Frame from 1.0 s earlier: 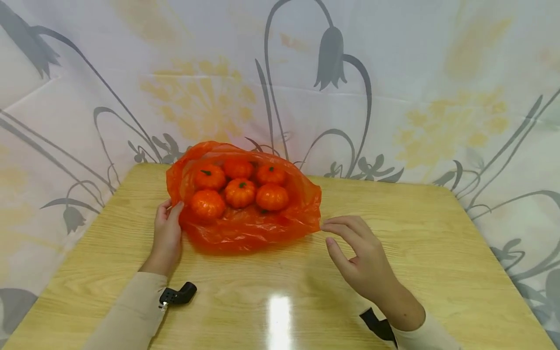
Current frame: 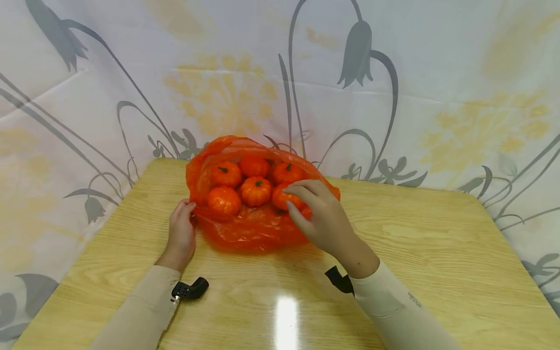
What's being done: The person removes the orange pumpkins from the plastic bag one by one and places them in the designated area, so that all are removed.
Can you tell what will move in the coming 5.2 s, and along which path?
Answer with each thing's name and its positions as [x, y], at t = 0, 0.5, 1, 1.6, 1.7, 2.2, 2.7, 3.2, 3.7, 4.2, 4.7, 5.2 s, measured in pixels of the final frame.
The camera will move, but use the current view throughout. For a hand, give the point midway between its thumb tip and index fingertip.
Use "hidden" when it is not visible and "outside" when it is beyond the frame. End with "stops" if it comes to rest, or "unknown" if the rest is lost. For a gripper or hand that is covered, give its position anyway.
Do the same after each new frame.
small orange pumpkin: [288, 197] [288, 197] [288, 197] [288, 197] [288, 197] [287, 197] [287, 198] [287, 202] [284, 204] [284, 207] stops
right hand: [288, 200] [284, 194] [284, 197] [286, 197] [287, 197] [289, 199] [289, 201] [292, 205] [284, 208] stops

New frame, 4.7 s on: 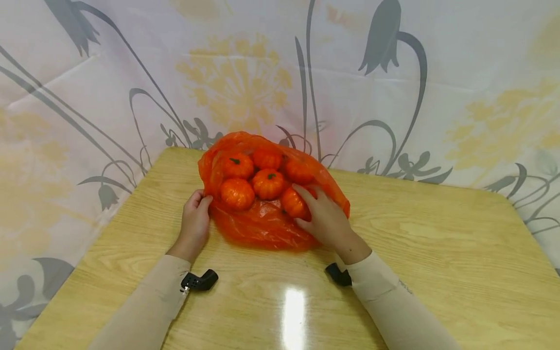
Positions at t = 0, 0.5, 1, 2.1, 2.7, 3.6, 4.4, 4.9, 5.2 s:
small orange pumpkin: [296, 201] [295, 202] [324, 217] [376, 191] [385, 192] [381, 208] stops
right hand: [295, 202] [296, 205] [324, 220] [382, 185] [393, 181] [387, 193] [394, 193] [395, 198] [393, 199]

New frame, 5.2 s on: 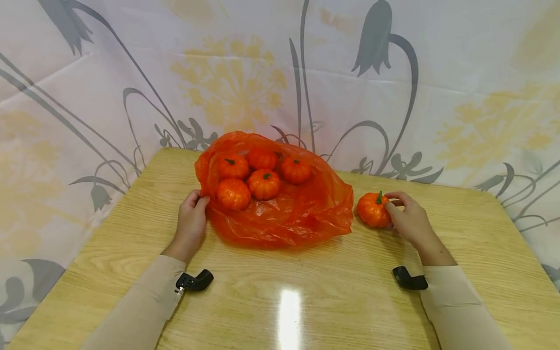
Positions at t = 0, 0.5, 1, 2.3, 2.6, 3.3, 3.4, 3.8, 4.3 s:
right hand: [386, 198] [395, 188] [379, 192] [297, 199] [284, 197] [275, 192] [273, 189] [262, 188] [260, 190]

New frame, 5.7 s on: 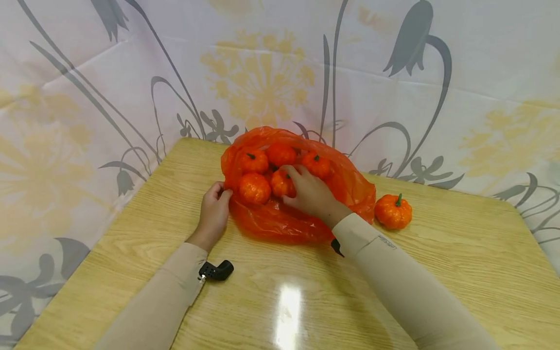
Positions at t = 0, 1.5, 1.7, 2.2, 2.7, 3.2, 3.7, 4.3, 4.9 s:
small orange pumpkin: [285, 183] [317, 195] [326, 202] [339, 217] [351, 227] [370, 222] [399, 210] [427, 208] [436, 216]
right hand: [283, 183] [318, 200] [326, 207] [341, 222] [350, 233] [369, 225] [400, 212] [428, 206] [437, 211]

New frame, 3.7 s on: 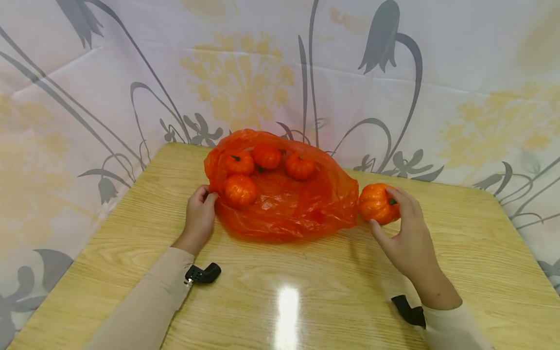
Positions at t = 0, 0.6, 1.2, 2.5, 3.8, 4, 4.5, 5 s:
small orange pumpkin: [380, 203] [406, 200] [417, 208] [409, 218] stops
right hand: [382, 205] [408, 198] [418, 203] [407, 213] [385, 206] [376, 210] [355, 220] [331, 229]

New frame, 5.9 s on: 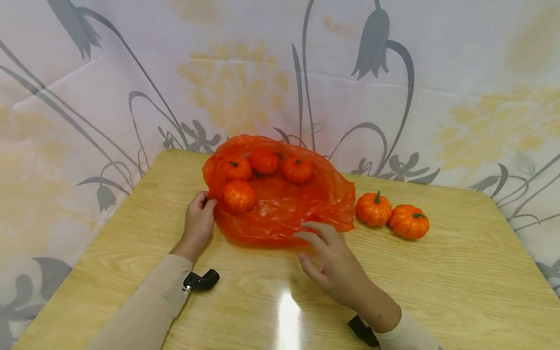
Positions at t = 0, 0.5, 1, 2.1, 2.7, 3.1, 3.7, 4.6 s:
small orange pumpkin: [239, 195] [239, 195] [239, 195] [239, 195] [237, 196] [240, 195] [253, 192] [276, 195]
right hand: [299, 245] [282, 223] [268, 199] [244, 195] [239, 195] [241, 196] [254, 192] [277, 194]

